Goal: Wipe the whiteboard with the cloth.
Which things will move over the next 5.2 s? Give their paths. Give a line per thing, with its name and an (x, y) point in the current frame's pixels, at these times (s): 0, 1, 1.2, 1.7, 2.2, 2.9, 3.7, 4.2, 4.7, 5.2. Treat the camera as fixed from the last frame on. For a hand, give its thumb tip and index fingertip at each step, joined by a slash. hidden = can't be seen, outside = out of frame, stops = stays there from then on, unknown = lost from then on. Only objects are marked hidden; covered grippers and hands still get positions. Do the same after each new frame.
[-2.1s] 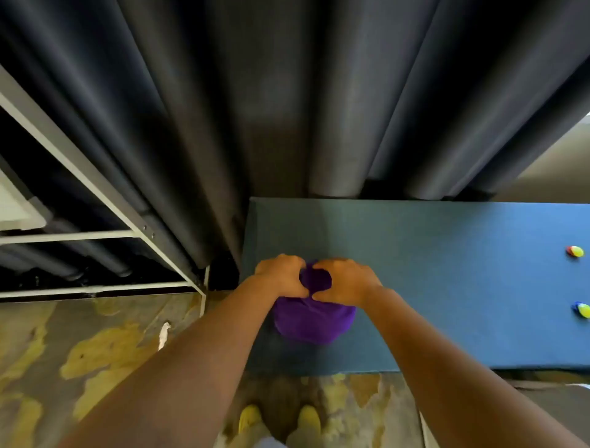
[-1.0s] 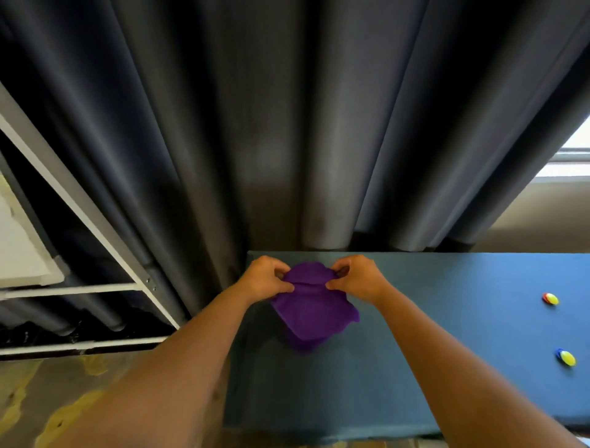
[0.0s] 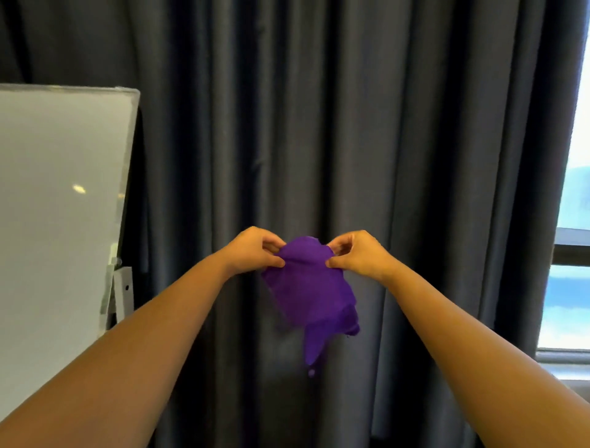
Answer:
purple cloth: (311, 291) (71, 216) (89, 205) (122, 185) (127, 174) (116, 191) (115, 204) (119, 226) (96, 248) (94, 287)
left hand: (282, 266)/(289, 255) (42, 183)/(58, 175) (56, 174)/(69, 167) (88, 154)/(97, 147) (108, 149)/(115, 139) (86, 172)/(76, 150) (80, 239)/(76, 216) (78, 254)/(72, 228) (64, 263)/(63, 234) (54, 283)/(60, 250)
right hand: (327, 265)/(324, 257) (87, 184)/(77, 176) (96, 172)/(88, 164) (121, 148)/(122, 141) (122, 146)/(128, 130) (101, 181)/(123, 161) (101, 188)/(125, 172) (106, 209)/(127, 191) (82, 240)/(107, 224) (74, 286)/(102, 271)

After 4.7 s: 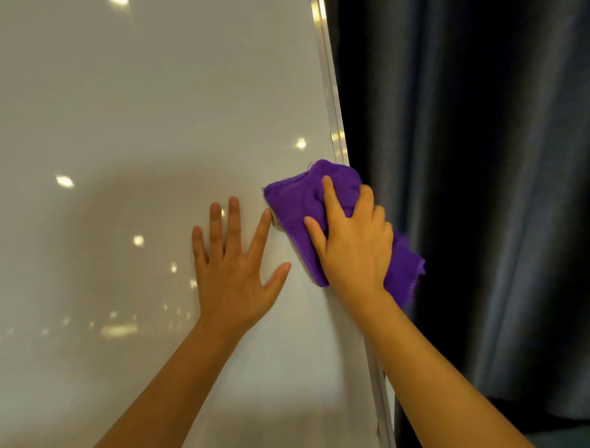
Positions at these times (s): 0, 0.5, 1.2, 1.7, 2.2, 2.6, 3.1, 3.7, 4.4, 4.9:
purple cloth: (334, 224) (359, 289) (378, 363) outside outside outside outside outside outside outside
left hand: (283, 257)/(259, 208) (284, 294)/(258, 236) (311, 365)/(286, 291) outside/(302, 371) outside/(297, 386) outside/(287, 404) outside/(287, 405) outside/(286, 423) outside outside
right hand: (309, 214)/(334, 180) (324, 293)/(345, 261) (353, 367)/(395, 330) outside/(408, 405) (343, 447)/(377, 414) outside/(387, 427) outside/(403, 447) outside outside outside

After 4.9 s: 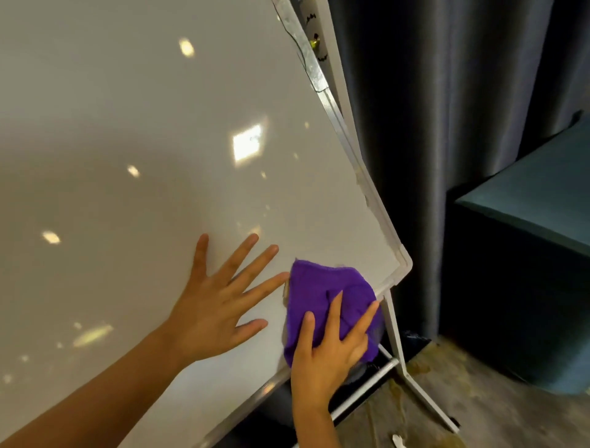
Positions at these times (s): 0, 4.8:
purple cloth: (330, 305) outside
left hand: (270, 315)/(281, 262) outside
right hand: (310, 309)/(339, 290) outside

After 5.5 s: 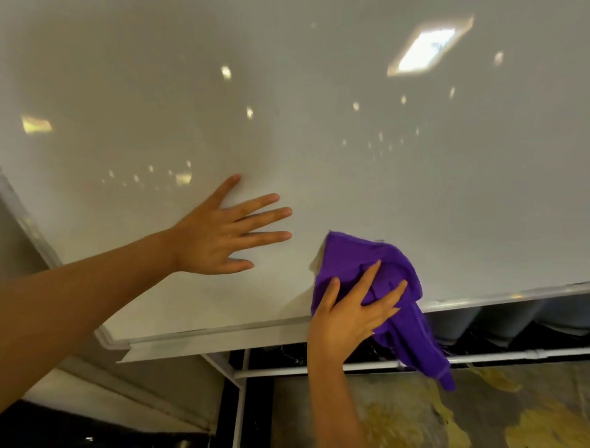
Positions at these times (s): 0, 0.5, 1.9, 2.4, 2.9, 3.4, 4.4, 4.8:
purple cloth: (378, 291) (307, 294) (143, 302) (111, 247) (96, 196) (85, 162) (28, 88) (112, 57)
left hand: (260, 256)/(290, 222) (196, 258)/(222, 225) (114, 212)/(135, 187) (73, 158)/(91, 128) (28, 94)/(11, 31) (11, 25)/outside outside outside
right hand: (335, 276)/(374, 262) (263, 278)/(295, 261) (98, 302)/(116, 268) (57, 233)/(65, 195) (30, 176)/(45, 134) (21, 154)/(29, 102) outside/(25, 48) (54, 42)/outside

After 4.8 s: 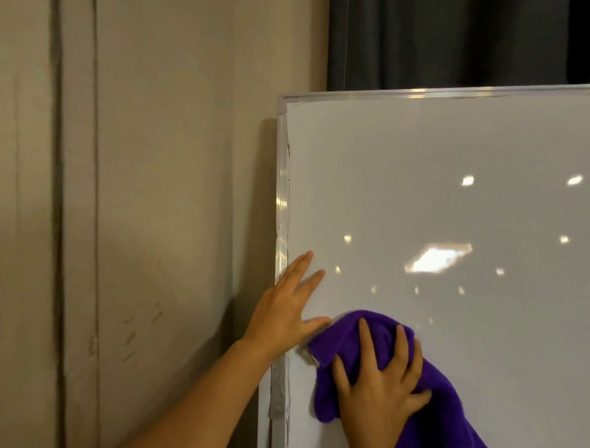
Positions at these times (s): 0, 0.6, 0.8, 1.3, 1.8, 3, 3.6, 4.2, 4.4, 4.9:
purple cloth: (387, 383) (384, 223) (318, 214) (303, 189) (302, 156) (334, 126) (401, 115) (364, 109) (423, 111) (559, 116)
left hand: (332, 318)/(324, 265) (339, 354)/(327, 309) (340, 357)/(331, 313) (341, 341)/(341, 296) (329, 307)/(343, 272) (332, 220)/(331, 192) (335, 197)/(329, 167) (338, 191)/(332, 160) (340, 188)/(331, 157) (444, 132)/(425, 103)
right hand: (329, 354)/(363, 325) (321, 229)/(323, 197) (261, 250)/(253, 214) (265, 225)/(261, 205) (266, 180)/(266, 166) (293, 127)/(298, 104) (343, 108)/(360, 96) (316, 107)/(330, 92) (375, 106)/(391, 94) (512, 104)/(529, 91)

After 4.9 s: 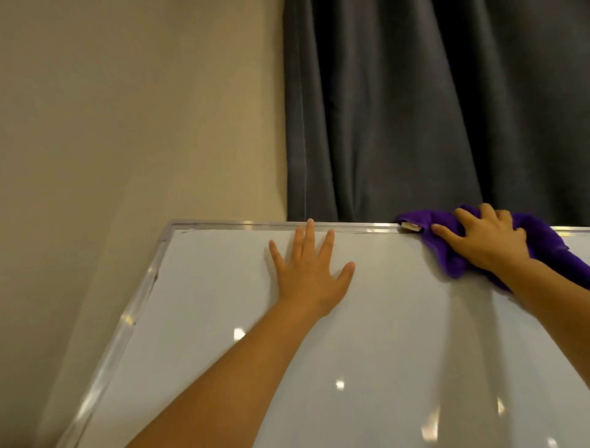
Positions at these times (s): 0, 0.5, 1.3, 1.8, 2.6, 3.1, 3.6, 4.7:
purple cloth: (493, 245) (545, 252) outside (539, 252) outside outside outside outside
left hand: (350, 259)/(329, 223) (397, 262)/(370, 224) (465, 271)/(405, 236) (456, 272)/(418, 239) (537, 284)/(489, 251) outside/(568, 258) outside/(584, 264) outside
right hand: (434, 228)/(455, 214) (469, 227)/(490, 222) (561, 232)/(563, 223) (466, 231)/(473, 227) outside outside outside outside

